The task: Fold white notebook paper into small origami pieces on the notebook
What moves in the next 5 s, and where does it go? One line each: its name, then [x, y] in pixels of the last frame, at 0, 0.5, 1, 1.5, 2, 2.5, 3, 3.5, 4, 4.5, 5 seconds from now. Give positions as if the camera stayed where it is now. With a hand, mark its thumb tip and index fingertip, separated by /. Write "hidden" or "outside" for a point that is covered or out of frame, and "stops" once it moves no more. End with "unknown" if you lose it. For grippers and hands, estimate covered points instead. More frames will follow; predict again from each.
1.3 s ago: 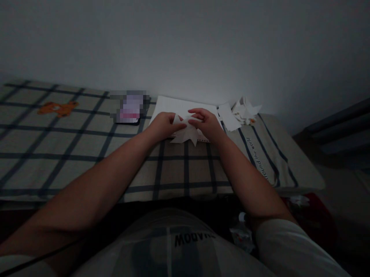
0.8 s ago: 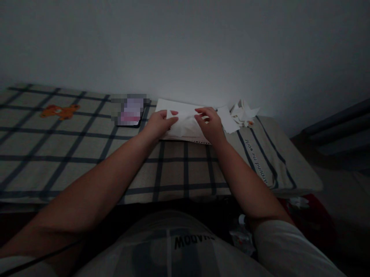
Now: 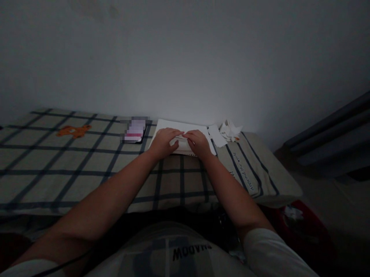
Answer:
pointed white origami piece: [182, 142] [180, 142] [185, 140] [232, 122] [225, 128] [225, 131] [226, 131] [227, 131] stops
left hand: [176, 142]/[183, 133] [174, 142]/[179, 140] [178, 142]/[182, 130] [192, 150]/[195, 138] [191, 151]/[193, 141] [192, 151]/[194, 141] [192, 152]/[194, 142] [193, 151]/[195, 145] [181, 154]/[181, 146] [178, 155]/[179, 148] [177, 151]/[178, 143]
right hand: [187, 138]/[181, 137] [184, 139]/[180, 140] [193, 139]/[187, 136] [235, 128]/[231, 123] [227, 134]/[225, 134] [224, 137]/[224, 136] [226, 136]/[225, 131] [221, 134]/[217, 130] [183, 147]/[183, 145] [186, 155]/[182, 143] [192, 148]/[187, 148]

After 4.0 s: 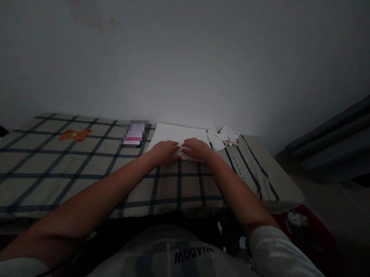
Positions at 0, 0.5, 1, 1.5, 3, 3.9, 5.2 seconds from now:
white notebook paper sheet: [180, 142] [180, 142] [181, 147] [180, 148] [182, 150] [186, 155] [186, 151]
right hand: [182, 150]/[182, 148] [185, 159]/[181, 146] [190, 151]/[186, 151] [183, 154]/[181, 152] [185, 147]/[186, 150] [188, 146]/[188, 148] [189, 146]/[182, 139]

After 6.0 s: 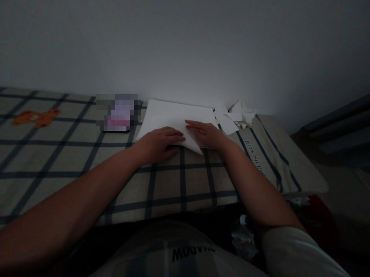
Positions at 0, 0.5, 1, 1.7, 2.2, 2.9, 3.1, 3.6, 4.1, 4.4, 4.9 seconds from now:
left hand: [177, 149]/[185, 140] [177, 151]/[185, 146] [179, 152]/[187, 143] [179, 150]/[186, 144] [177, 140]/[181, 139] [176, 144]/[182, 142] [176, 144]/[182, 139] [177, 143]/[183, 139] [175, 143]/[185, 139] [174, 144]/[185, 141] [177, 143]/[185, 140]

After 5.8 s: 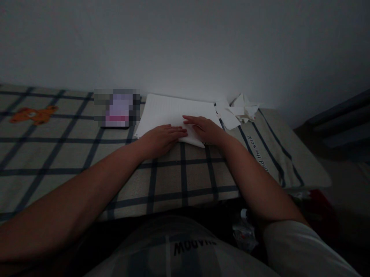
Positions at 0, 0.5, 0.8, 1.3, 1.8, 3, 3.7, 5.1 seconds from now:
white notebook paper sheet: [191, 135] [191, 135] [191, 135] [191, 136] [191, 137] [186, 157] [169, 171] [170, 168]
left hand: [178, 139]/[186, 135] [182, 147]/[187, 135] [182, 147]/[187, 135] [181, 145]/[188, 135] [183, 142]/[188, 134] [185, 128]/[186, 133] [179, 122]/[179, 125] [180, 120]/[179, 123]
right hand: [194, 127]/[181, 117] [193, 126]/[181, 118] [192, 127]/[182, 119] [191, 129]/[182, 121] [188, 131]/[185, 131] [188, 117]/[190, 124] [175, 133]/[180, 133] [176, 130]/[182, 133]

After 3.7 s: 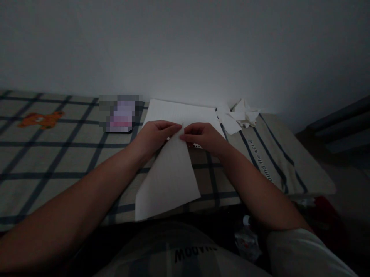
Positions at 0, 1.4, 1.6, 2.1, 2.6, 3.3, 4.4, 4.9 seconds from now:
white notebook paper sheet: [171, 175] [171, 173] [169, 173] [169, 172] [169, 174] [170, 164] [182, 134] [181, 133]
left hand: [181, 127]/[181, 130] [182, 125]/[181, 128] [183, 125]/[182, 130] [180, 124]/[180, 128] [179, 125]/[180, 127] [169, 112]/[168, 117] [176, 137]/[180, 133] [173, 135]/[178, 134]
right hand: [177, 138]/[182, 138] [178, 135]/[184, 138] [177, 137]/[183, 138] [176, 133]/[183, 139] [175, 135]/[182, 140] [174, 143]/[178, 143] [186, 136]/[185, 137] [189, 137]/[184, 134]

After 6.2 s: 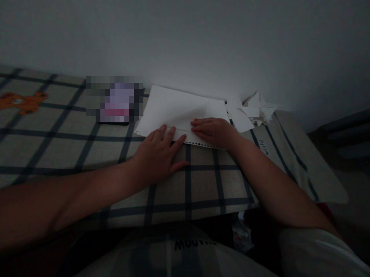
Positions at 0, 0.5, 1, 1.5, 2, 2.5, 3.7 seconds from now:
left hand: [186, 162]/[184, 136] [187, 162]/[183, 135] [187, 156]/[179, 128] [189, 158]/[182, 128] [191, 159]/[185, 129] [191, 159]/[185, 127] [193, 159]/[185, 126]
right hand: [196, 133]/[189, 133] [200, 132]/[190, 130] [198, 130]/[191, 130] [198, 131]/[190, 131] [194, 129]/[187, 125] [193, 129]/[182, 122] [190, 127]/[178, 119]

